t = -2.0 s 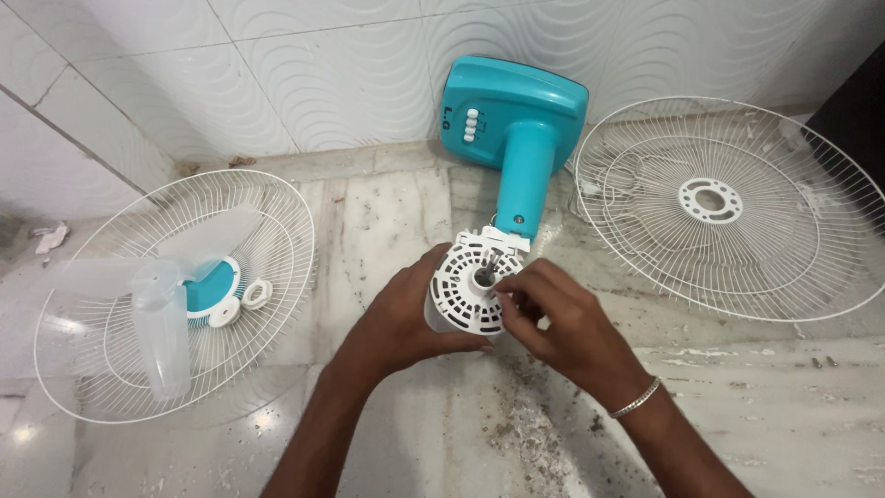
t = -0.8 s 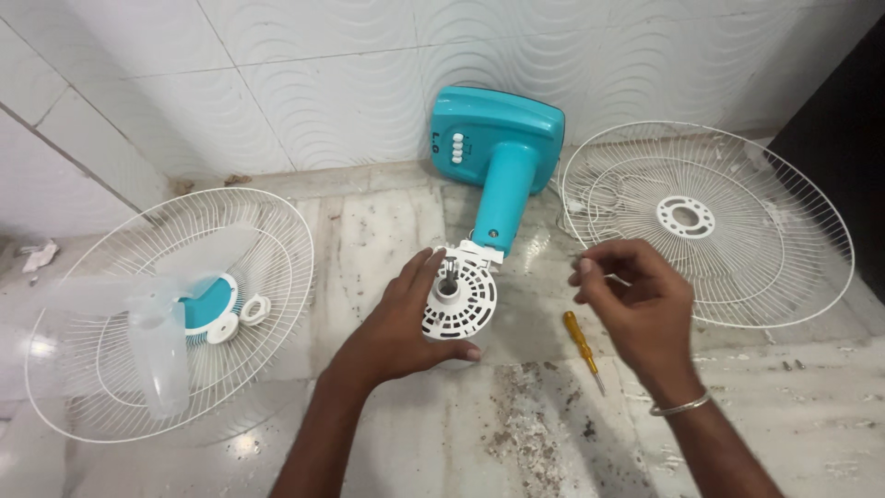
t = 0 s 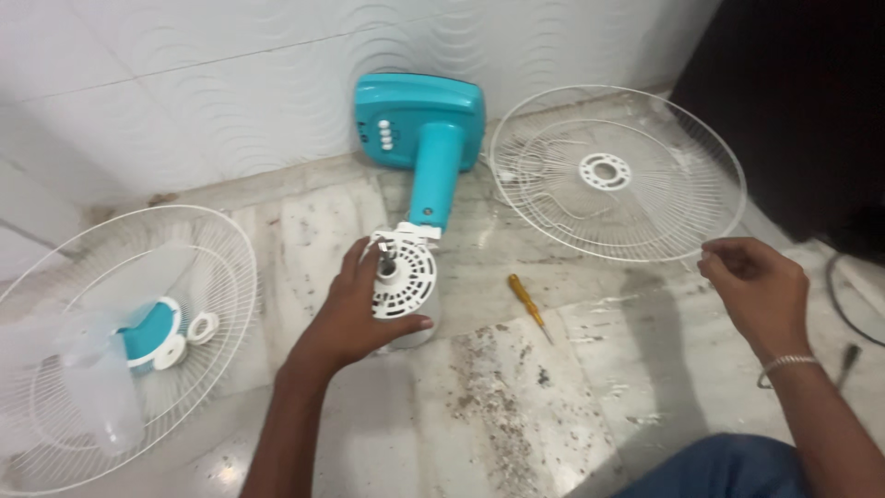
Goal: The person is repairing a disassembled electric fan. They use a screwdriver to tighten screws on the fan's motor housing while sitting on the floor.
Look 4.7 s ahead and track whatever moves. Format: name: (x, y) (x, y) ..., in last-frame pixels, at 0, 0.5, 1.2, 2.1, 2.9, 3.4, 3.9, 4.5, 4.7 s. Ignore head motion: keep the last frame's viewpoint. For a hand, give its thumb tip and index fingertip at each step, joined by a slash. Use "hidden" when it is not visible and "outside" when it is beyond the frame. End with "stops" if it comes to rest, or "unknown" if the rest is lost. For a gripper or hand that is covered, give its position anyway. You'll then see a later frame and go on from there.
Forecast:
yellow-handled screwdriver: (528, 303) (528, 303) (528, 303) (528, 303) (520, 304) (521, 245) (478, 225) (432, 243) (438, 246)
small dark screw: (696, 250) (689, 285) hidden hidden hidden hidden hidden hidden hidden
left hand: (428, 325)/(377, 244) (427, 324)/(369, 247) (427, 322)/(369, 244) (418, 337)/(383, 256) (426, 325)/(363, 246) (425, 315)/(367, 246) (431, 334)/(382, 253) (440, 342)/(396, 247) (439, 341)/(393, 244)
right hand: (705, 263)/(709, 252) (695, 297)/(702, 283) (682, 292)/(683, 285) (599, 248)/(606, 245) (514, 302)/(528, 291) (517, 250)/(520, 229) (485, 219)/(498, 202) (438, 255)/(447, 223) (445, 251)/(457, 223)

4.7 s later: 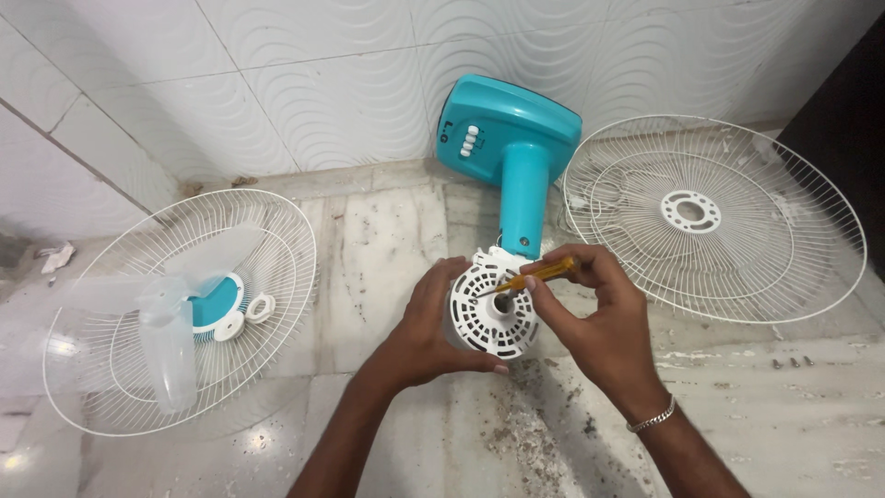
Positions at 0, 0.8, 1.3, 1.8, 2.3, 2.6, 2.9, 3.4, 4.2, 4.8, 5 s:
yellow-handled screwdriver: (524, 279) (521, 283) (516, 285) (519, 288) (519, 291) (522, 292) (523, 295) (563, 256) (520, 291) stops
right hand: (529, 285)/(547, 257) (522, 292)/(538, 265) (521, 300)/(529, 262) (530, 285)/(540, 257) (529, 301)/(529, 272) (546, 290)/(539, 271) (565, 297)/(540, 290) (586, 253)/(589, 242) (535, 293)/(544, 279) stops

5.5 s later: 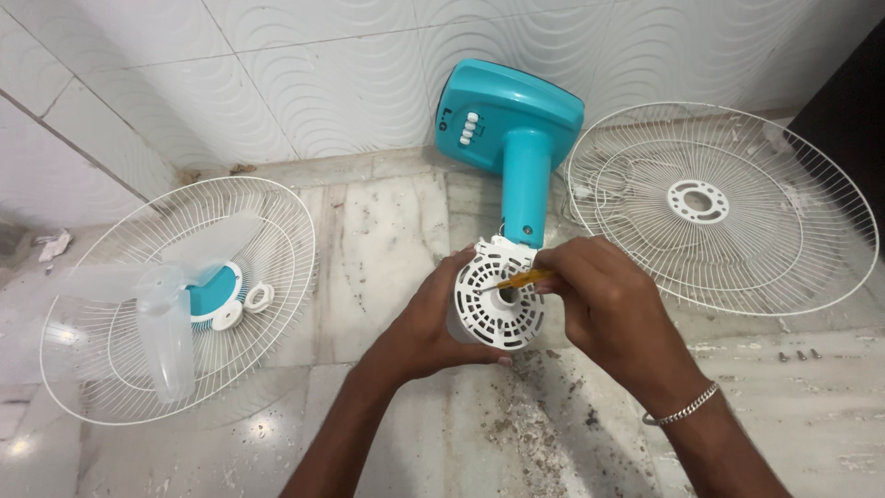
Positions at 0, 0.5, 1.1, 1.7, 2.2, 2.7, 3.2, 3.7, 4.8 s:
yellow-handled screwdriver: (523, 278) (527, 272) (535, 266) (520, 278) (523, 279) (524, 279) (519, 283) (518, 284) (569, 234)
right hand: (555, 284)/(542, 265) (567, 275)/(555, 254) (558, 272)/(559, 252) (537, 285)/(543, 262) (541, 290)/(544, 263) (540, 290)/(545, 270) (548, 287)/(541, 263) (543, 288)/(539, 278) (589, 246)/(593, 222)

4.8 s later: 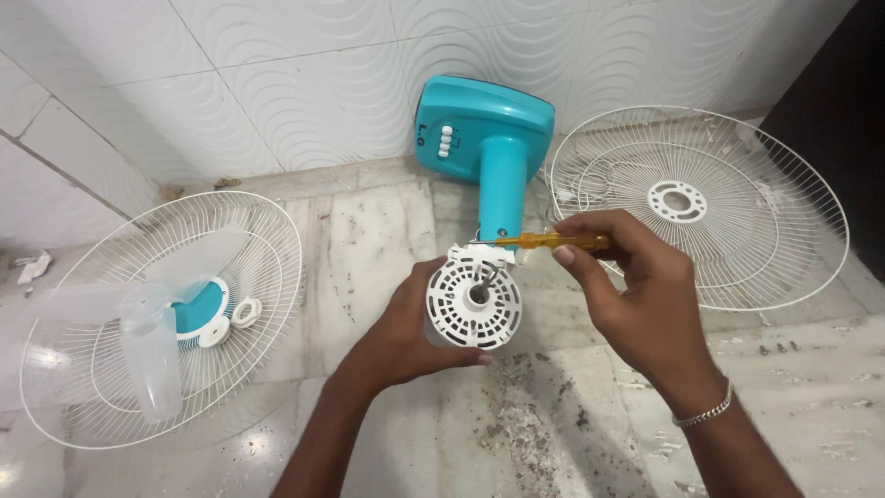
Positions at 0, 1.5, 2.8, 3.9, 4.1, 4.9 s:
yellow-handled screwdriver: (539, 241) (532, 249) (506, 265) (486, 284) stops
left hand: (486, 364)/(447, 260) (478, 351)/(430, 248) (486, 345)/(440, 250) (495, 365)/(448, 252) (492, 357)/(442, 253) (493, 357)/(449, 251)
right hand: (559, 252)/(562, 228) (543, 260)/(556, 235) (519, 275)/(530, 252) (499, 284)/(510, 271) stops

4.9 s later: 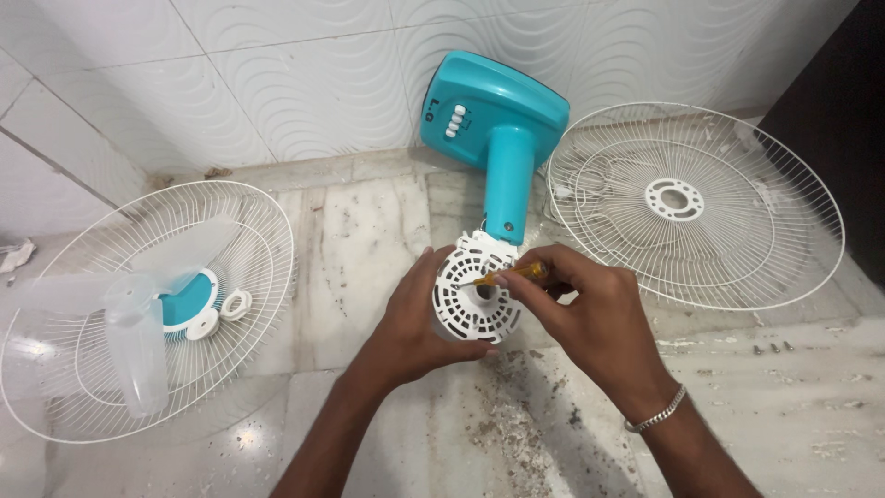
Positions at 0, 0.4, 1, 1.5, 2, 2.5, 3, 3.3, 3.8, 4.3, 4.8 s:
yellow-handled screwdriver: (495, 278) (498, 280) (493, 290) (522, 247) (499, 276) (495, 278) (495, 283) (487, 286) (495, 290) (520, 263) (510, 272)
right hand: (507, 285)/(519, 264) (518, 282)/(528, 271) (534, 297)/(512, 291) (563, 260)/(558, 244) (513, 274)/(518, 266) (508, 288)/(515, 264) (540, 286)/(520, 272) (531, 296)/(501, 288) (543, 292)/(513, 295) (539, 256)/(542, 249) (523, 263)/(532, 260)

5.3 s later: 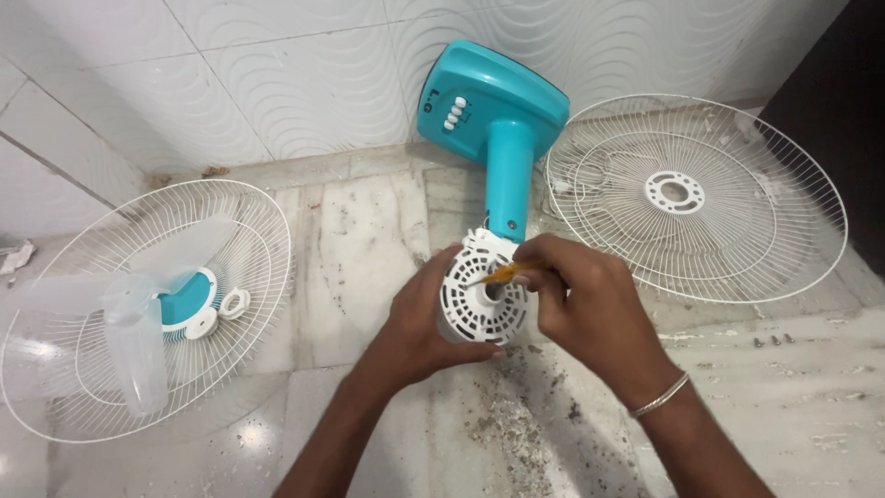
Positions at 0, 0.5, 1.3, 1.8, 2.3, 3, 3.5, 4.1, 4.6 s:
yellow-handled screwdriver: (503, 274) (497, 282) (526, 253) (504, 267) (503, 271) (500, 274) (496, 277) (488, 283) (517, 250)
right hand: (532, 271)/(523, 260) (527, 284)/(510, 275) (552, 256)/(546, 241) (517, 270)/(523, 259) (516, 266)/(523, 264) (511, 268)/(519, 262) (520, 279)/(517, 272) (533, 292)/(509, 282) (550, 275)/(522, 248)

